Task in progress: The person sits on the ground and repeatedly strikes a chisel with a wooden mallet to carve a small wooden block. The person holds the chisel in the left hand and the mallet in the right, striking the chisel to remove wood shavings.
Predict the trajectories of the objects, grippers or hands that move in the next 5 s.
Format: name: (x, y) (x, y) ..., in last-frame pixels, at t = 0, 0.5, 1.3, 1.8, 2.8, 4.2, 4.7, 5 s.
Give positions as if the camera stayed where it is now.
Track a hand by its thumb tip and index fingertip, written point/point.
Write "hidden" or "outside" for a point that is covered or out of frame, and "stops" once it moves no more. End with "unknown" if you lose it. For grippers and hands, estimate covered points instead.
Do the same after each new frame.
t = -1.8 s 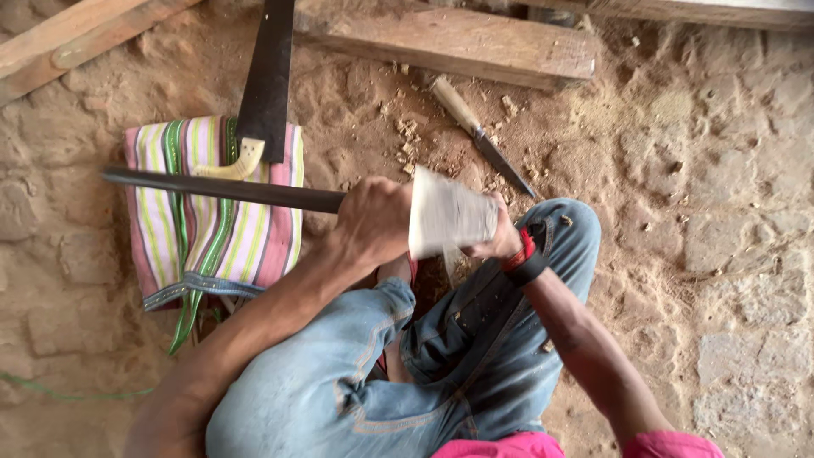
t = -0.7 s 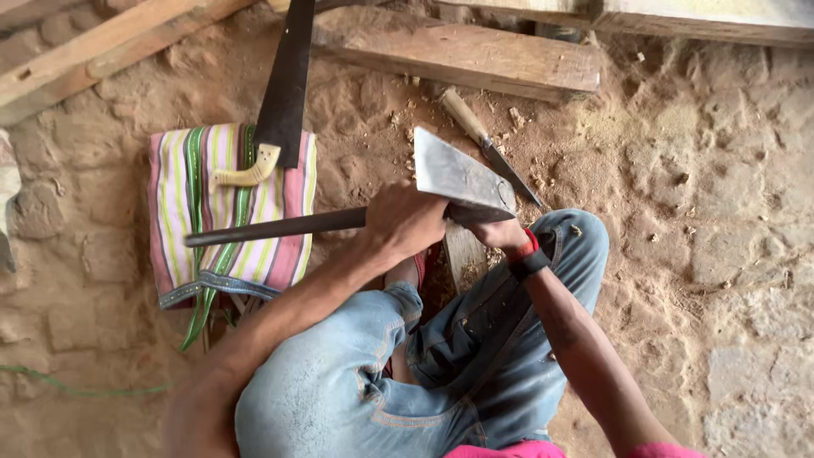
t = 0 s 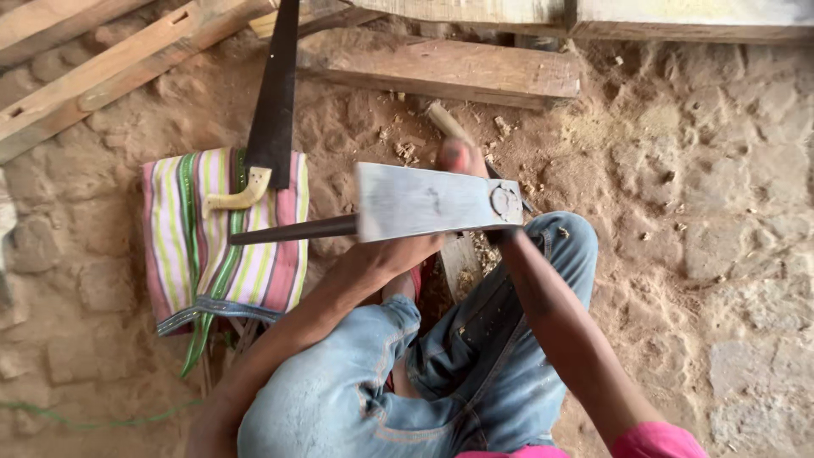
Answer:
steel adze with long dark handle: (432, 201) (409, 234) (414, 271) (415, 252) (432, 241) (280, 155) (268, 160) (253, 163)
wide chisel with red handle: (455, 156) hidden hidden hidden hidden (580, 104) (569, 174) (565, 168)
left hand: (442, 216)/(436, 213) (448, 235)/(440, 226) (450, 245)/(436, 240) (459, 232)/(447, 218) (440, 227)/(429, 229) (373, 147)/(365, 165) (366, 152)/(351, 175) (350, 148)/(334, 173)
right hand: (433, 170)/(436, 143) (502, 206)/(513, 197) (461, 274)/(465, 241) (455, 256)/(461, 221) (451, 239)/(443, 216) (547, 91)/(551, 104) (520, 157)/(516, 131) (497, 155)/(497, 135)

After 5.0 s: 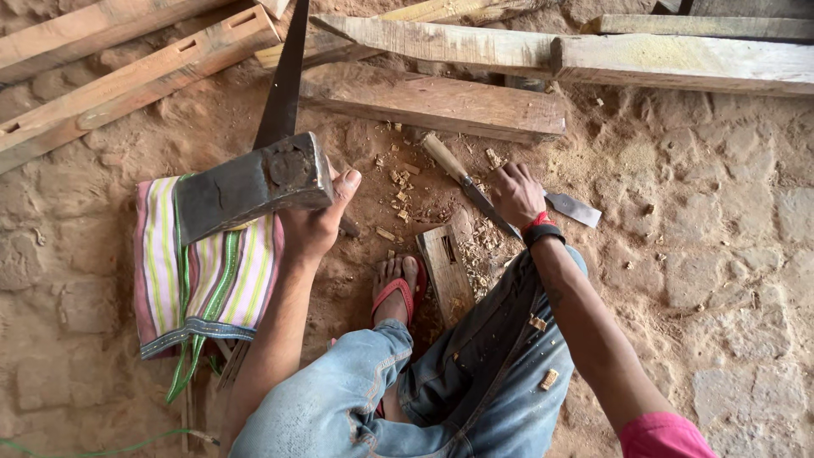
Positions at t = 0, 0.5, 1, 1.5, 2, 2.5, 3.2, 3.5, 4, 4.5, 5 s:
steel adze with long dark handle: (257, 187) (259, 189) (266, 187) (260, 185) (256, 185) (252, 186) (251, 191) (252, 191) (249, 204) stops
narrow chisel with pale wooden handle: (466, 182) (466, 182) (466, 182) (451, 185) (453, 185) (449, 191) (444, 196) stops
left hand: (352, 176)/(335, 199) (354, 179)/(340, 203) (359, 177)/(351, 194) (354, 173)/(339, 202) (350, 171)/(336, 202) (348, 174)/(333, 204) stops
right hand: (488, 185)/(488, 167) (474, 197)/(474, 169) (470, 205)/(483, 169) (456, 208)/(461, 215) (461, 203)/(450, 202) (454, 220)/(446, 189) (450, 234)/(446, 197) (448, 200)/(445, 202) stops

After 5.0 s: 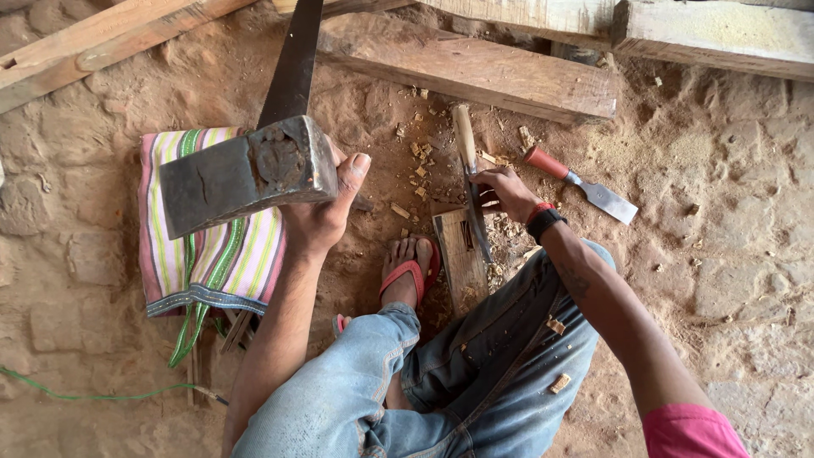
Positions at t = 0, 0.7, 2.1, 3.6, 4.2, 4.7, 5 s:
steel adze with long dark handle: (251, 173) (254, 149) (255, 140) (273, 172) (461, 163) (430, 155) (386, 145)
narrow chisel with pale wooden handle: (469, 177) (495, 155) (517, 210) (492, 211) (491, 216) (474, 208) (467, 202)
left hand: (360, 159)/(345, 178) (363, 141)/(346, 175) (358, 133)/(337, 146) (375, 172)/(369, 163) (455, 219)/(462, 190) (461, 191)/(460, 157) (427, 221)/(442, 187)
right hand: (471, 174)/(466, 179) (487, 175)/(481, 156) (500, 188)/(512, 184) (460, 212)/(468, 212) (465, 220)/(475, 175) (448, 221)/(456, 209) (440, 218)/(446, 206)

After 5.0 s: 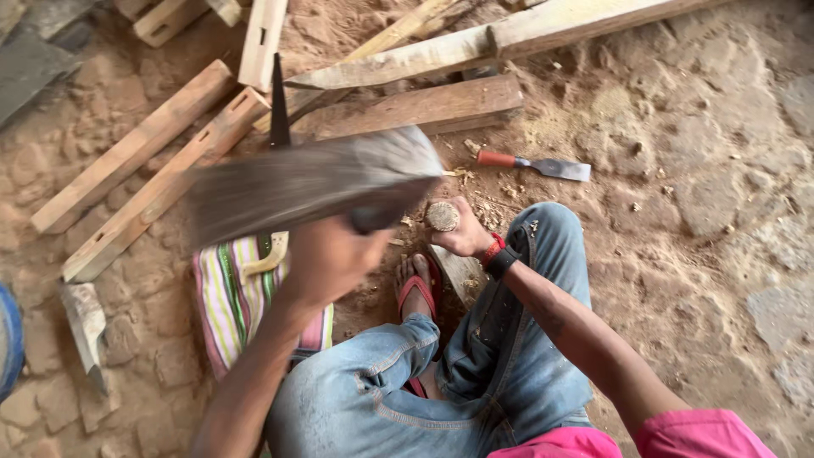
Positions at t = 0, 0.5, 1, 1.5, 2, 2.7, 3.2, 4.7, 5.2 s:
steel adze with long dark handle: (324, 184) (396, 189) (348, 194) (313, 223) (287, 228) (280, 225) (285, 226) (280, 240) (283, 241)
narrow chisel with pale wooden handle: (443, 219) (446, 220) (447, 223) (426, 199) (481, 284) (473, 230) (456, 228) (518, 198) (504, 201)
left hand: (374, 227)/(376, 199) (405, 225)/(397, 202) (396, 202)/(392, 195) (385, 204)/(382, 204) (348, 192)/(353, 209) (348, 195)/(349, 216) (352, 198)/(350, 217) (328, 256)/(327, 209) (337, 250)/(329, 205)
right hand: (424, 239)/(427, 229) (430, 236)/(427, 206) (436, 243)/(428, 224) (404, 192)/(401, 176) (494, 325)/(489, 317) (449, 246)/(455, 239) (448, 257)/(460, 251) (534, 166)/(529, 177) (499, 183)/(504, 188)

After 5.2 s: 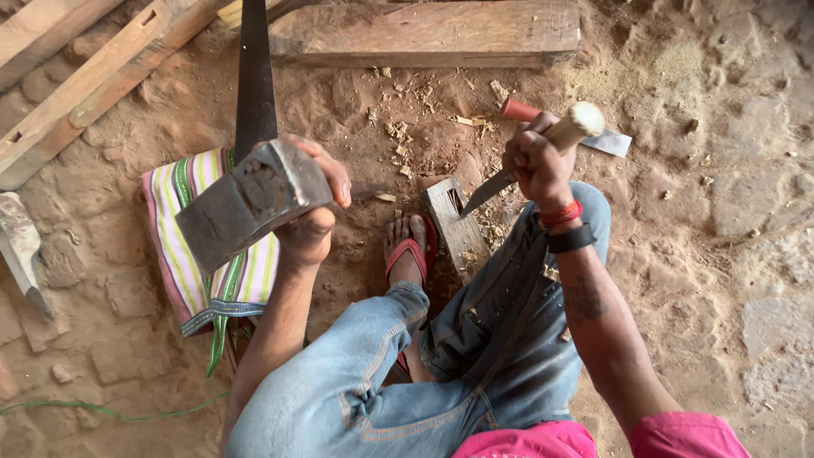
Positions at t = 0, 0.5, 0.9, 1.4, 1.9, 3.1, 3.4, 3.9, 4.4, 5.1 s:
steel adze with long dark handle: (254, 201) (321, 115) (458, 65) (444, 85) (468, 143) (276, 98) (291, 91) (281, 87) (309, 56) (313, 54)
narrow chisel with pale wooden handle: (528, 163) (476, 193) (470, 202) (481, 179) hidden (500, 236) (498, 246) (500, 256) (504, 247) (502, 256)
left hand: (328, 223)/(318, 153) (459, 220)/(439, 135) (541, 198)/(538, 165) (524, 191)/(516, 147) (515, 218)/(510, 178) (359, 83)/(361, 89) (373, 89)/(377, 102) (360, 74)/(367, 86) (389, 45)/(391, 69) (397, 45)/(397, 54)
right hand: (527, 140)/(531, 146) (483, 167)/(475, 159) (466, 180)/(468, 165) (450, 186)/(449, 175) (449, 189)/(447, 173) (481, 212)/(486, 222) (491, 241)/(504, 246) (514, 303)/(519, 301) (498, 279)/(511, 229) (509, 295)/(515, 248)

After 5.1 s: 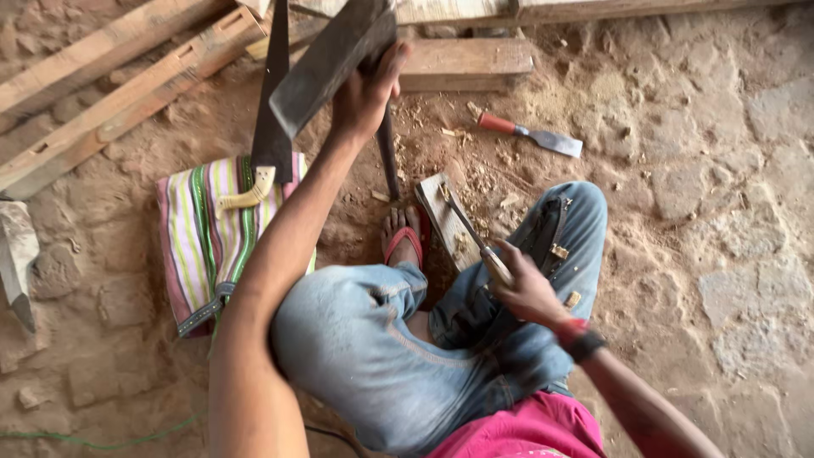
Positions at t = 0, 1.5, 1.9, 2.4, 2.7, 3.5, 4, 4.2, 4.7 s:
steel adze with long dark handle: (334, 64) (320, 126) (296, 107) (287, 104) (287, 102) (275, 108) (233, 111) (227, 110) (224, 107)
narrow chisel with pale wooden handle: (486, 251) (527, 209) (479, 151) (484, 165) (477, 160) (447, 148) (386, 225) (386, 220) (387, 214)
left hand: (400, 55)/(397, 70) (388, 128)/(379, 141) (360, 97)/(363, 107) (353, 95)/(355, 106) (352, 90)/(353, 104) (333, 96)/(320, 77) (279, 97)/(272, 85) (270, 97)/(262, 87) (267, 96)/(258, 88)
right hand: (495, 285)/(497, 242) (537, 189)/(527, 185) (481, 136)/(483, 134) (471, 148)/(475, 146) (470, 157)/(471, 158) (421, 146)/(426, 141) (357, 247)/(355, 228) (358, 240)/(358, 222) (349, 238)/(351, 219)

